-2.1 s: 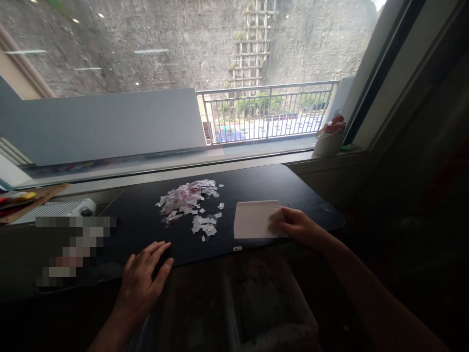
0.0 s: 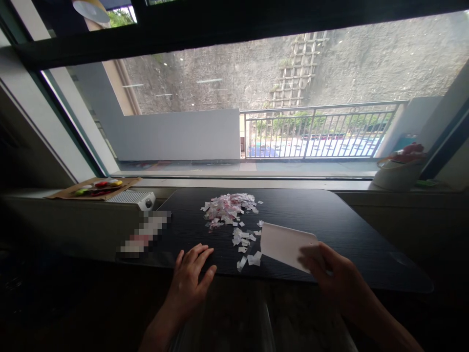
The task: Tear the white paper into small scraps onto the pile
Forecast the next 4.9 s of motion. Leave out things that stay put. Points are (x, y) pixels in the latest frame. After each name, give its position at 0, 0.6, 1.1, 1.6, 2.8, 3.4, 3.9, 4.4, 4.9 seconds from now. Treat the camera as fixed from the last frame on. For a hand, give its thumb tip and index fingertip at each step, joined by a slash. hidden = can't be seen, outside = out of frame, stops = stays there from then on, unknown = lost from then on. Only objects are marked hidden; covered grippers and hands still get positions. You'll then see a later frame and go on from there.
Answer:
white rectangular plastic tray: (289, 246) (283, 234) (271, 242) (269, 234) (296, 244) (296, 246) (312, 246) (294, 231) (298, 254)
right hand: (298, 258)/(296, 256) (292, 244)/(291, 243) (284, 248)/(283, 244) (278, 242)/(277, 238) (311, 254)/(308, 253) (313, 256)/(310, 256) (324, 254)/(322, 253) (309, 238)/(308, 232) (317, 261)/(312, 253)

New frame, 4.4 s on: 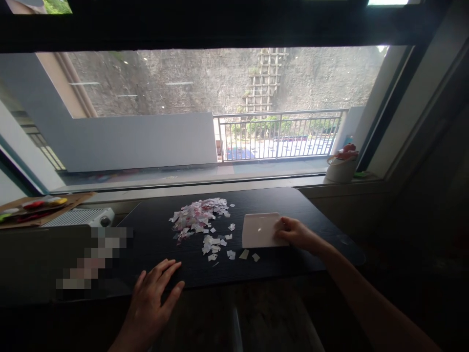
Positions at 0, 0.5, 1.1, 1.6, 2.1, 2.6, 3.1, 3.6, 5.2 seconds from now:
white rectangular plastic tray: (263, 230) (266, 252) (247, 231) (259, 252) (241, 233) (239, 240) (245, 234) (251, 236) (254, 234)
small cluster of white paper scraps: (215, 245) (215, 245) (215, 245) (215, 245) (215, 245) (205, 253) stops
right hand: (275, 235)/(274, 229) (281, 255)/(278, 249) (258, 235)/(260, 231) (272, 254)/(268, 247) (253, 237)/(254, 235) (251, 241)/(250, 239) (257, 239)/(254, 236) (264, 239)/(263, 236) (268, 239)/(266, 234)

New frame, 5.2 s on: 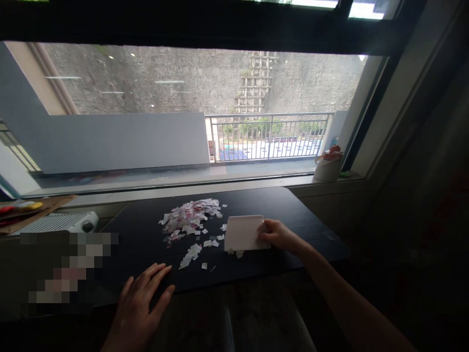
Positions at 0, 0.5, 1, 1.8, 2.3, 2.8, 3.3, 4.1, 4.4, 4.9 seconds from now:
white rectangular plastic tray: (245, 233) (249, 250) (258, 255) (248, 247) (243, 244) (263, 248) (212, 245) (239, 252) (247, 252) (249, 250)
small cluster of white paper scraps: (198, 251) (198, 251) (198, 251) (198, 251) (198, 251) (198, 251) (187, 265) (201, 266) (202, 266) (203, 256)
right hand: (259, 237)/(257, 232) (267, 252)/(263, 246) (276, 259)/(270, 252) (260, 248)/(261, 246) (258, 246)/(257, 243) (274, 251)/(276, 247) (230, 245)/(229, 245) (254, 253)/(257, 256) (262, 254)/(263, 256) (261, 259)/(264, 259)

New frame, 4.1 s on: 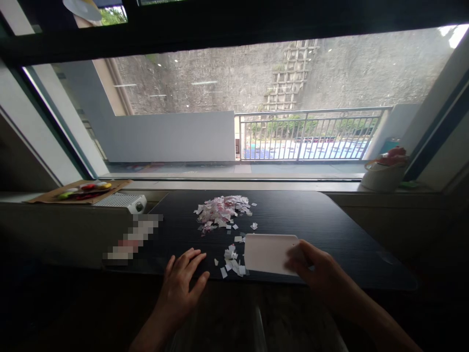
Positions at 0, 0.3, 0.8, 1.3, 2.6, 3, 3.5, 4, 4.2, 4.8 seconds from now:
white rectangular plastic tray: (272, 254) (282, 255) (283, 254) (275, 263) (269, 251) (286, 249) (286, 249) (289, 250) (289, 248) (306, 251)
small cluster of white paper scraps: (233, 259) (234, 260) (233, 250) (227, 253) (227, 255) (231, 253) (247, 248) (252, 249) (252, 248) (243, 253)
left hand: (202, 271)/(205, 256) (201, 271)/(206, 251) (228, 276)/(236, 257) (212, 270)/(217, 252) (213, 281)/(222, 267) (214, 281)/(224, 265) (243, 275)/(251, 261) (243, 275)/(249, 262) (244, 275)/(250, 260) (225, 267)/(231, 250)
right hand: (290, 258)/(292, 262) (299, 262)/(299, 264) (298, 266)/(299, 267) (290, 273)/(294, 277) (280, 259)/(281, 259) (298, 259)/(300, 261) (301, 260)/(303, 263) (301, 260)/(303, 264) (304, 261)/(306, 264) (321, 263)/(321, 264)

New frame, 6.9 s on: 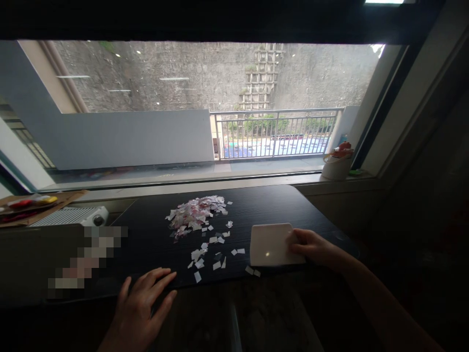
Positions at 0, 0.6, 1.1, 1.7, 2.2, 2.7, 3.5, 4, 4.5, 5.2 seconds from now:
white rectangular plastic tray: (274, 244) (260, 229) (254, 243) (263, 242) (242, 243) (215, 253) (265, 230) (264, 245) (268, 249) (241, 249)
small cluster of white paper scraps: (207, 254) (207, 254) (207, 254) (207, 254) (207, 254) (204, 274) (204, 253) stops
right hand: (290, 250)/(286, 246) (274, 235)/(272, 231) (269, 246)/(265, 242) (277, 249)/(277, 246) (258, 246)/(258, 246) (239, 253)/(241, 256) (280, 236)/(281, 236) (280, 249)/(278, 249) (284, 254)/(283, 253) (255, 254)/(256, 257)

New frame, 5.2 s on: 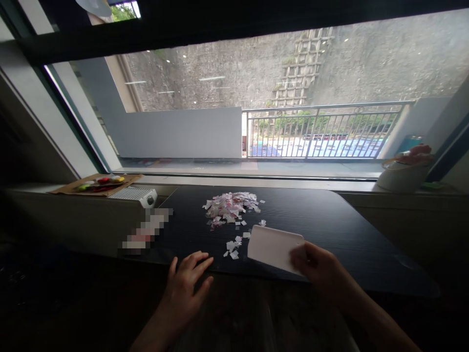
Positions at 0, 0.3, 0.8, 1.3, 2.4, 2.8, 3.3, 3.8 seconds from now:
white rectangular plastic tray: (276, 249) (273, 251) (273, 250) (271, 247) (269, 242) (266, 246) (270, 248) (275, 249)
left hand: (206, 275)/(214, 260) (206, 276)/(215, 260) (207, 276)/(215, 261) (207, 276)/(215, 260) (217, 265)/(226, 254) (220, 267)/(230, 260) (227, 264)/(237, 254) (225, 267)/(234, 257)
right hand: (293, 258)/(293, 261) (288, 259)/(288, 262) (286, 260)/(285, 262) (288, 255)/(289, 259) (284, 249)/(285, 254) (280, 252)/(281, 257) (286, 256)/(286, 261) (291, 256)/(291, 261)

